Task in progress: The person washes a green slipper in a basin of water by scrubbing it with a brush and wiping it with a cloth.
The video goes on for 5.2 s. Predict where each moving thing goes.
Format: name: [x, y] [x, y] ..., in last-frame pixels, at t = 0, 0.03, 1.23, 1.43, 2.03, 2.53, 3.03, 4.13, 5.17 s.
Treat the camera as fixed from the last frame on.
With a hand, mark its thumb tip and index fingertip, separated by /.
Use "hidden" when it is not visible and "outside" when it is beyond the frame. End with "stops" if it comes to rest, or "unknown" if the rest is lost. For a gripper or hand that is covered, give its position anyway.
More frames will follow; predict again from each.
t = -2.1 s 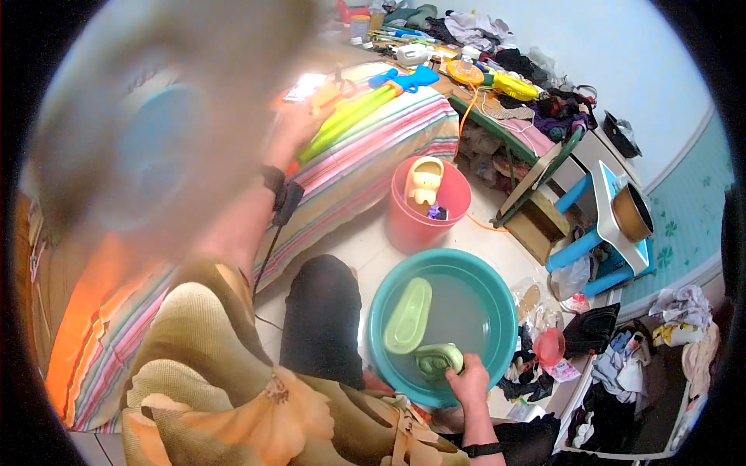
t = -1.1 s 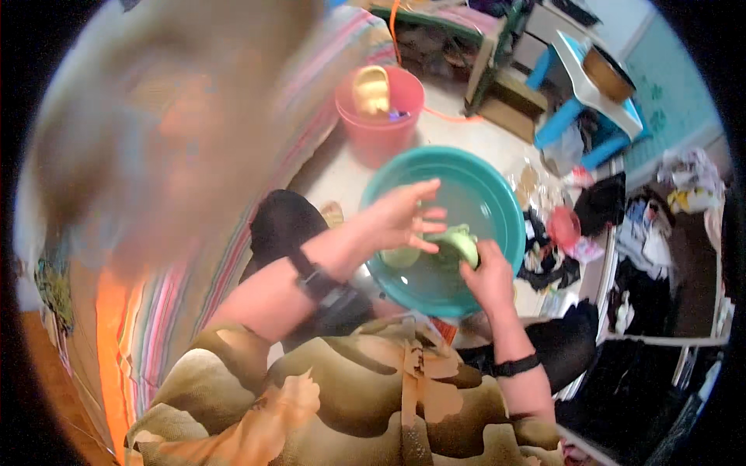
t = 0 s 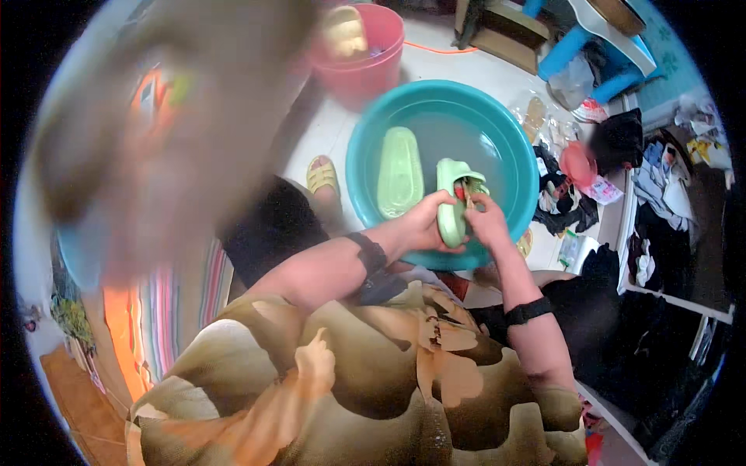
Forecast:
light green slipper: [457, 200] [457, 196] [449, 173] [469, 186] [475, 187] [456, 176] [444, 171] [463, 179] [465, 188]
wooden scrub brush with red bristles: [466, 195] [465, 193] [464, 181] [484, 183] [496, 186] [473, 180] [462, 189] [478, 183] [478, 181]
left hand: [454, 195]/[471, 207] [453, 193]/[469, 205] [450, 162]/[468, 182] [473, 179]/[481, 202] [482, 183]/[487, 200] [459, 166]/[471, 190] [447, 163]/[460, 184] [464, 173]/[475, 188] [459, 173]/[470, 193]
right hand: [465, 208]/[471, 192] [466, 208]/[470, 191] [472, 196]/[469, 179] [483, 190]/[484, 176] [492, 190]/[493, 176] [477, 194]/[476, 179] [470, 207]/[469, 190] [480, 192]/[479, 183] [477, 198]/[479, 180]

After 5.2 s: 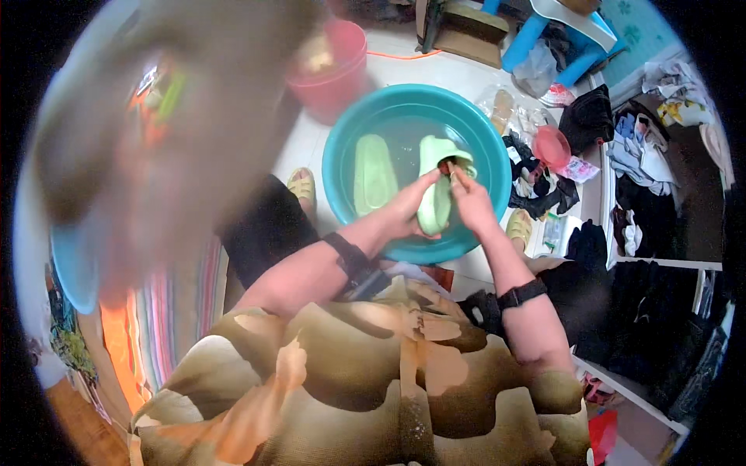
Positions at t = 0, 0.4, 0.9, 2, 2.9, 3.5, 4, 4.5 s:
light green slipper: [438, 181] [406, 166] [421, 170] [421, 166] [417, 152] [429, 161] [436, 164] [416, 150]
wooden scrub brush with red bristles: [451, 174] [423, 189] [434, 170] [440, 174] [445, 170] [450, 175] [456, 174] [444, 165]
left hand: [430, 166]/[445, 185] [397, 151]/[418, 166] [415, 155]/[437, 176] [426, 162]/[436, 178] [424, 152]/[423, 156] [434, 160]/[430, 162] [439, 160]/[433, 163] [420, 146]/[423, 153]
right hand: [451, 189]/[452, 173] [435, 211]/[435, 193] [446, 190]/[445, 176] [447, 197]/[444, 177] [461, 193]/[461, 188] stops

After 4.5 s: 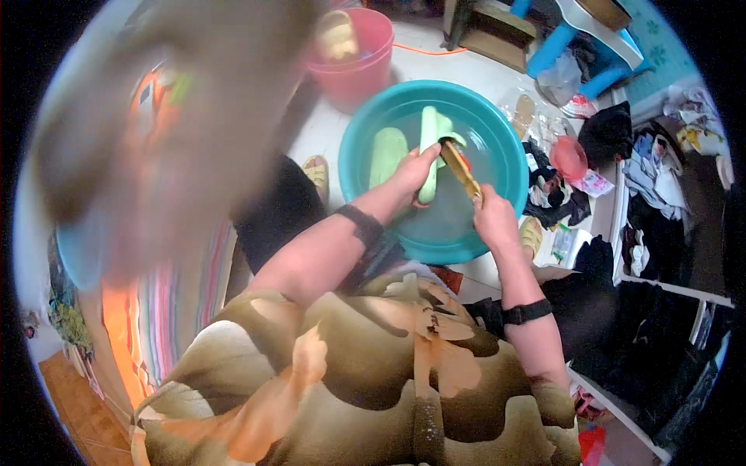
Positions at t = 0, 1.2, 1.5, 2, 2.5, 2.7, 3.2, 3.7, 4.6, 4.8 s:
light green slipper: [432, 151] [446, 154] [434, 165] [428, 156] [422, 165] [446, 178] [442, 175] [447, 176] [425, 153] [422, 152]
wooden scrub brush with red bristles: [460, 170] [460, 171] [457, 181] [453, 172] [446, 178] [469, 190] [469, 188] [468, 192] [476, 180] [472, 186]
left hand: [437, 149]/[439, 155] [444, 149]/[448, 162] [441, 165]/[445, 174] [435, 153]/[441, 167] [437, 169]/[436, 177] [446, 178]/[434, 181] [453, 179]/[442, 177] [452, 179]/[444, 177] [401, 138]/[434, 153] [399, 140]/[435, 153]
right hand: [476, 198]/[480, 195] [467, 186]/[468, 182] [464, 204]/[466, 194] [471, 201]/[473, 200] [469, 204]/[470, 201] [472, 202]/[476, 200] [474, 200]/[480, 199] [472, 207]/[476, 204] [490, 204]/[483, 205] [490, 208]/[482, 203]

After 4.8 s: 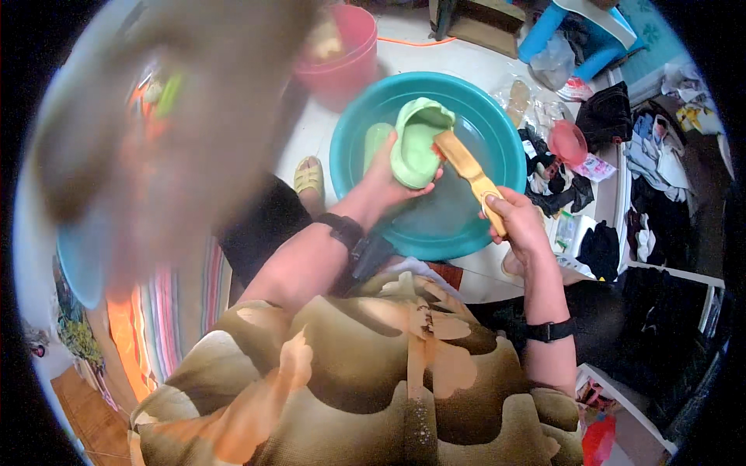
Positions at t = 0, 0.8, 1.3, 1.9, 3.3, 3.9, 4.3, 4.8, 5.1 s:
light green slipper: [420, 142] [425, 156] [435, 176] [433, 190] [425, 190] [435, 201] [419, 195] [407, 188] [415, 189]
wooden scrub brush with red bristles: [472, 174] [438, 175] [441, 180] [452, 178] [478, 185] [490, 196] [479, 204] [450, 183] [437, 172]
left hand: [396, 131]/[433, 143] [409, 141]/[432, 157] [437, 199]/[434, 184] [436, 194]/[427, 193] [403, 196]/[402, 187] [410, 204]/[407, 193] [399, 198]/[395, 188] [390, 197]/[391, 192] [397, 199]/[398, 193]
right hand: [490, 196]/[483, 191] [454, 202]/[454, 184] [456, 208]/[459, 185] [456, 198]/[461, 184] [475, 198]/[482, 185] [495, 207]/[500, 196] [481, 218]/[483, 212] [456, 202]/[461, 192] [445, 187]/[449, 174]

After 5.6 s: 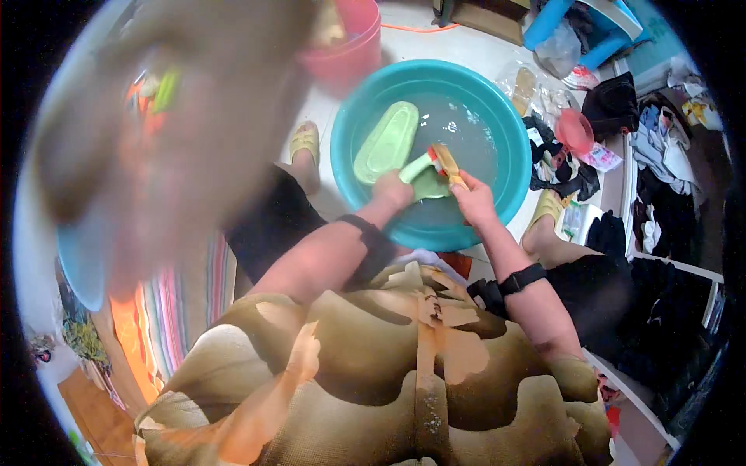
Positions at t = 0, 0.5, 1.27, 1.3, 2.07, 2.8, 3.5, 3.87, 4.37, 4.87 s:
light green slipper: [424, 177] [423, 180] [436, 181] [439, 182] [436, 185] [442, 184] [443, 181] [435, 169] [442, 179] [437, 177]
wooden scrub brush with red bristles: [450, 168] [447, 171] [464, 169] [468, 167] [476, 180] [488, 184] [482, 185] [439, 175] [492, 183] [468, 169]
right hand: [454, 185]/[460, 173] [450, 187]/[456, 176] [467, 183]/[472, 171] [470, 182]/[475, 171] [473, 192]/[478, 182] [484, 191]/[488, 185] [479, 196]/[484, 186] [456, 195]/[459, 178] [489, 192]/[498, 185] [469, 185]/[479, 176]

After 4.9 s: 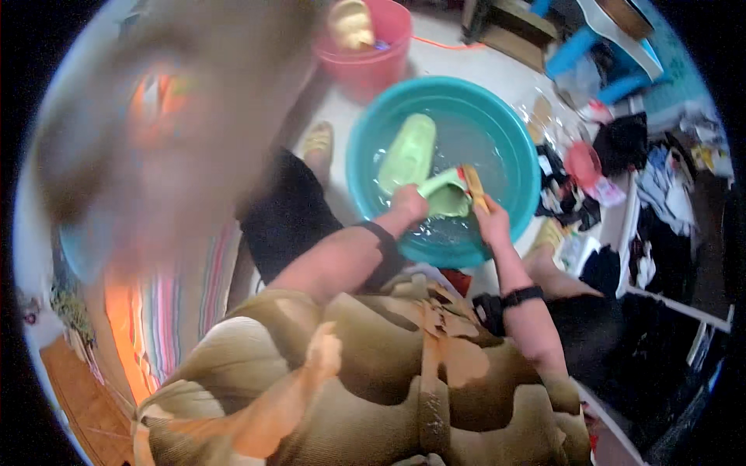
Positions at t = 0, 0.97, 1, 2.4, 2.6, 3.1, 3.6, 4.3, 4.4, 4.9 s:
wooden scrub brush with red bristles: [476, 189] [494, 208] [495, 204] [456, 192] [490, 208] [460, 190] [498, 201] [458, 193] [480, 196] [475, 188]
left hand: [422, 200]/[420, 193] [422, 202]/[420, 192] [424, 202]/[421, 191] [425, 199]/[422, 181] [423, 197]/[418, 178] [429, 194]/[421, 174] [424, 197]/[416, 179] [429, 193]/[418, 178] [427, 191]/[416, 175] [423, 191]/[414, 171]
right hand: [475, 205]/[485, 197] [488, 211]/[497, 204] [492, 211]/[499, 205] [466, 219]/[471, 201] [490, 219]/[497, 207] [475, 215]/[480, 194] [494, 214]/[500, 205] [470, 221]/[477, 200] [484, 217]/[491, 199] [485, 203]/[490, 193]

